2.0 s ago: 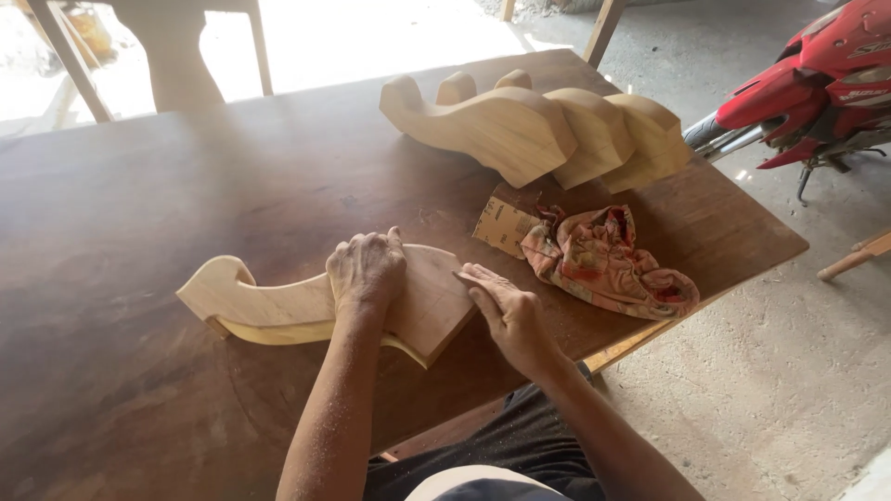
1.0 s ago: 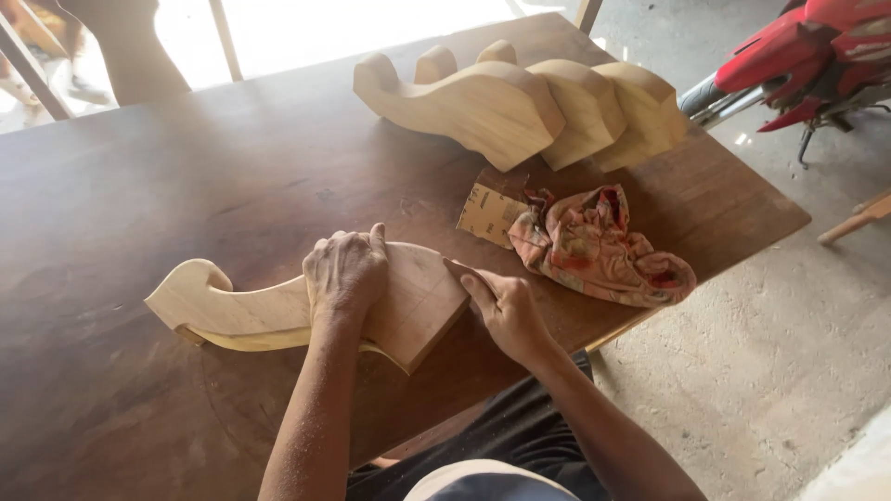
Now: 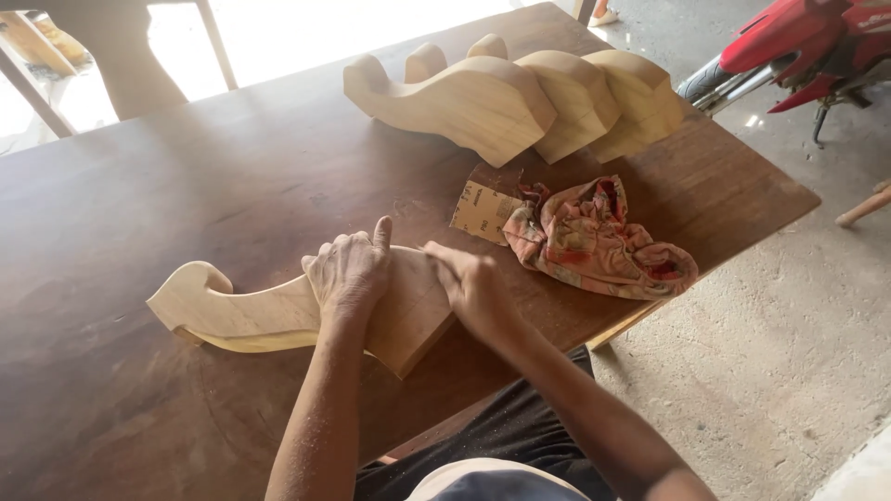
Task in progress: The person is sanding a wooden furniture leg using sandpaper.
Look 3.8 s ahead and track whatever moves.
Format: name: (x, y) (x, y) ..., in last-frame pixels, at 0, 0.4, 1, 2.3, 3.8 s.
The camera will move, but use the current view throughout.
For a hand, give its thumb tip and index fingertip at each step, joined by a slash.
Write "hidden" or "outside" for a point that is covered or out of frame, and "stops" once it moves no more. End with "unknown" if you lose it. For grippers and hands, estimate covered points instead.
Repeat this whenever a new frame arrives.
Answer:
curved wooden furniture leg: (317, 308) (311, 325) (315, 302) stops
folded piece of sandpaper: (429, 256) (437, 288) (443, 279) (439, 285) (425, 267)
right hand: (438, 266)/(433, 253) (443, 279)/(433, 266) (445, 287)/(437, 274) (445, 285)/(438, 274) (430, 280)/(425, 262)

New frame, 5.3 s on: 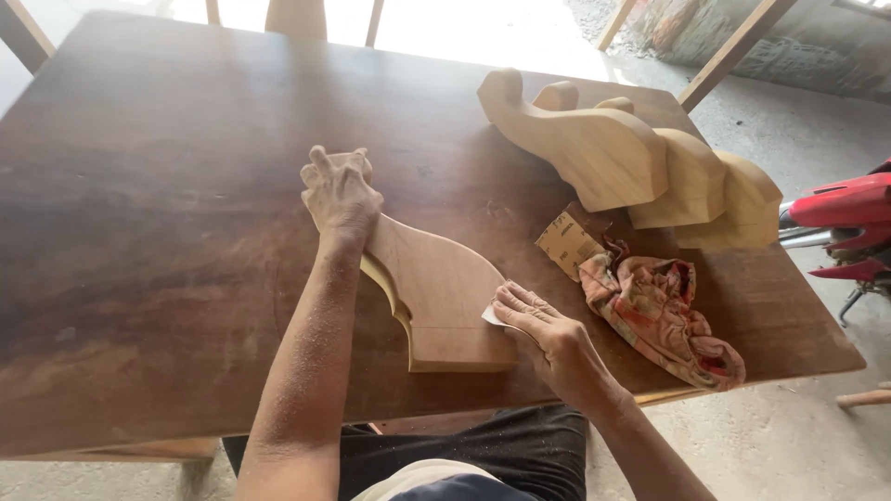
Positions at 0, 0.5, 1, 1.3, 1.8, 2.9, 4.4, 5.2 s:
curved wooden furniture leg: (415, 271) (408, 276) (403, 277) (401, 273) (403, 279) (402, 274) (425, 253) (427, 257)
folded piece of sandpaper: (494, 315) (501, 284) (468, 270) (431, 243) (433, 252) (459, 276) (409, 294) (460, 363)
right hand: (505, 320)/(492, 299) (503, 288)/(489, 279) (478, 284)/(467, 259) (443, 255)/(432, 239) (446, 266)/(440, 245) (474, 295)/(465, 275) (437, 311)/(414, 295) (476, 361)/(455, 346)

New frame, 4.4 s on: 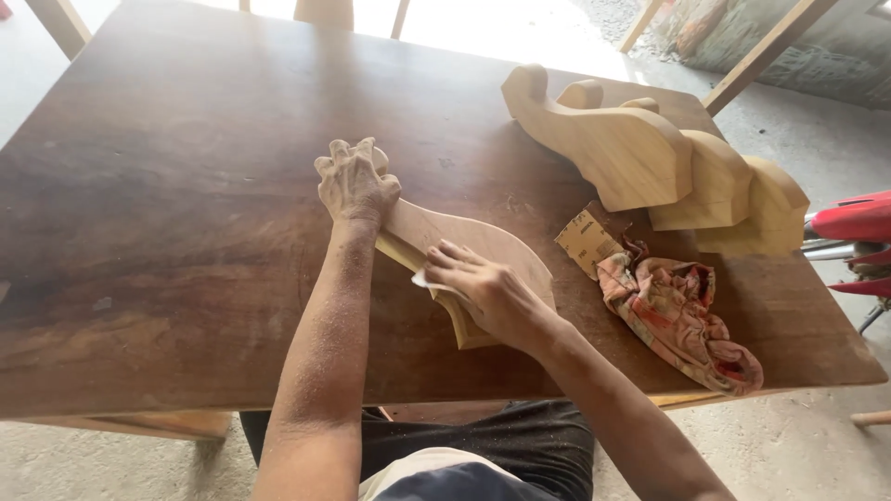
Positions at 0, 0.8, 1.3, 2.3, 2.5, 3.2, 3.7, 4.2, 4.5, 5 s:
folded piece of sandpaper: (426, 278) (473, 348) (437, 310) (506, 322) (528, 339) (486, 342) (511, 345) (468, 324) (462, 322) (479, 340)
right hand: (452, 297)/(431, 280) (489, 347)/(469, 331) (457, 318)/(440, 307) (490, 310)/(495, 281) (489, 310)/(500, 304) (455, 311)/(476, 299) (477, 318)/(487, 317) (448, 287)/(462, 288) (448, 284)/(459, 289) (452, 294)/(468, 299)

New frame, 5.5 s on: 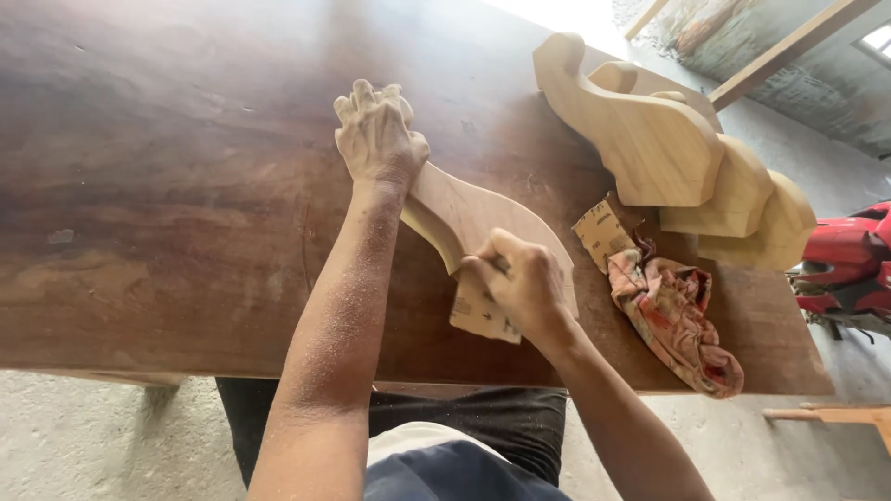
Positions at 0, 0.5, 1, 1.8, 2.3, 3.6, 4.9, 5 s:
curved wooden furniture leg: (464, 216) (463, 212) (466, 218) (482, 234) (496, 249) (522, 244) stops
folded piece of sandpaper: (483, 306) (462, 273) (491, 302) (522, 306) (533, 311) (519, 292) (515, 295) (473, 286)
left hand: (400, 144)/(391, 103) (405, 144)/(391, 105) (406, 145)/(394, 106) (408, 164)/(389, 133) (411, 160)/(414, 164) (439, 180)/(444, 183) (424, 182)/(447, 181) (427, 180)/(449, 179)
right hand: (467, 266)/(479, 270) (454, 235)/(471, 237) (472, 252)/(484, 256) (492, 272)/(502, 272) (496, 284)/(509, 280) (488, 267)/(507, 266) (476, 259)/(493, 261) (439, 247)/(461, 249)

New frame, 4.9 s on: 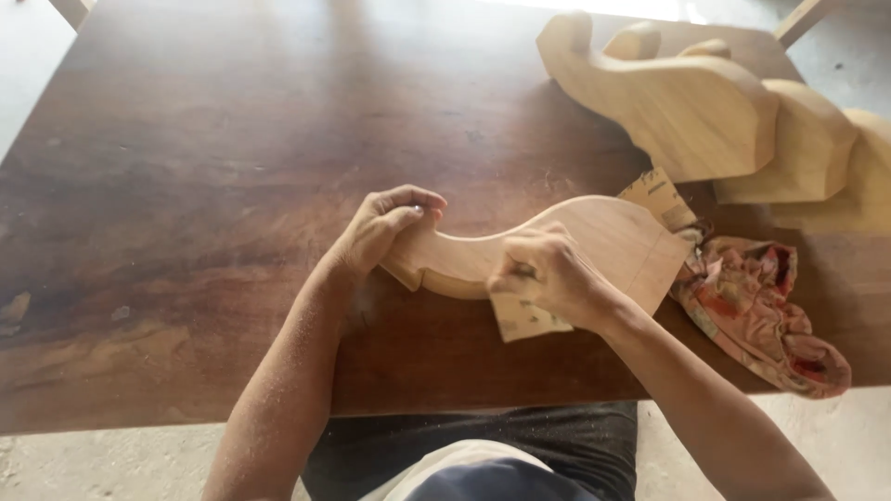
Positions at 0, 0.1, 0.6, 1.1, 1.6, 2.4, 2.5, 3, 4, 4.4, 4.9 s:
folded piece of sandpaper: (529, 310) (483, 309) (489, 304) (531, 305) (522, 305) (487, 315) (473, 310) (486, 316) (616, 314) (557, 296) (536, 261)
left hand: (417, 211)/(441, 203) (418, 209)/(441, 201) (432, 201)/(441, 204) (432, 207)/(441, 209) (428, 205)/(437, 209) (428, 208)/(437, 208) (429, 207)/(437, 207) (428, 209)/(437, 210) (424, 211)/(433, 213) (425, 210)/(436, 212) (420, 189)/(426, 186)
right hand: (481, 280)/(500, 279) (441, 276)/(463, 274) (450, 264)/(467, 261) (492, 278)/(513, 271) (489, 270)/(506, 269) (446, 276)/(465, 277) (441, 272)/(460, 274) (441, 276)/(461, 277) (566, 281)/(586, 279) (524, 264)/(544, 259) (541, 296)/(532, 246)

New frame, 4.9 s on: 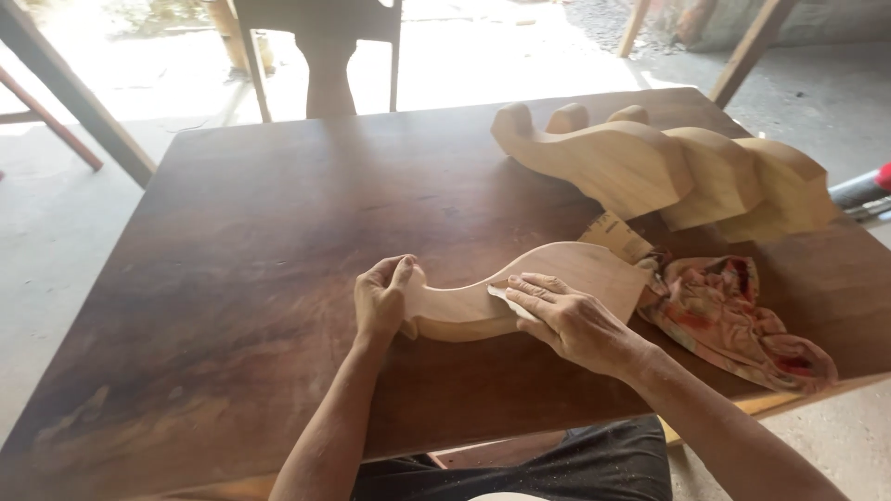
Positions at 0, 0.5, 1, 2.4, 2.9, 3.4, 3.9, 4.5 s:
folded piece of sandpaper: (508, 299) (495, 320) (450, 311) (485, 329) (500, 316) (495, 315) (446, 314) (472, 316)
left hand: (405, 255)/(411, 253) (387, 248)/(409, 253) (393, 247)/(412, 251) (396, 253)/(408, 253) (399, 254)/(411, 255) (399, 250)/(411, 251) (402, 251)/(413, 253) (410, 252)/(421, 255)
right hand: (518, 329)/(502, 287) (496, 322)/(477, 312) (463, 304)/(444, 291) (484, 329)/(465, 316) (498, 327)/(475, 315) (493, 324)/(470, 316) (459, 309)/(437, 301) (485, 310)/(460, 307)

